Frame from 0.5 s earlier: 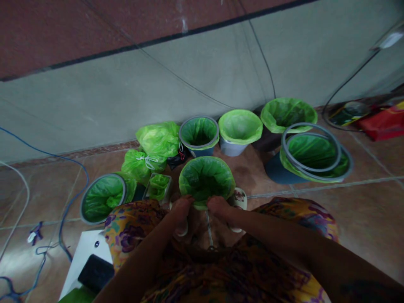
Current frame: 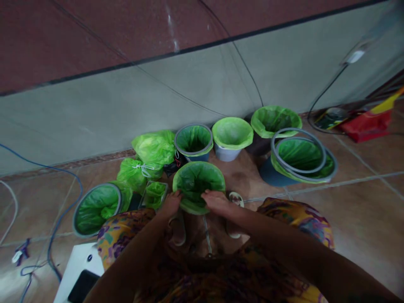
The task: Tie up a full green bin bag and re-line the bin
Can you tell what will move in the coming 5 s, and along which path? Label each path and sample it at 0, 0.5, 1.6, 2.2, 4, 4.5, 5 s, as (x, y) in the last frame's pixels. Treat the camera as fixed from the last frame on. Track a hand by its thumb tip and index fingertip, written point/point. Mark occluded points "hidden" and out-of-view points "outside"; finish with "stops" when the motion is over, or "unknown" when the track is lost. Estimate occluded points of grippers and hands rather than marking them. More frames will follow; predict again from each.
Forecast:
left hand: (177, 203)/(184, 197) (190, 212)/(195, 206) (193, 216)/(196, 217) (190, 211)/(193, 205) unknown
right hand: (206, 201)/(203, 200) (216, 202)/(212, 204) (218, 204)/(216, 206) (211, 204)/(209, 207) (214, 199)/(214, 204) (208, 213)/(202, 214) (212, 213)/(204, 209)

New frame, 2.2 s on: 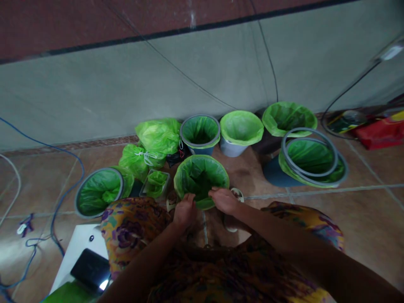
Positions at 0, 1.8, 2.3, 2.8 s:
right hand: (214, 198)/(211, 201) (217, 194)/(217, 198) (210, 207)/(204, 207) (214, 207)/(206, 202)

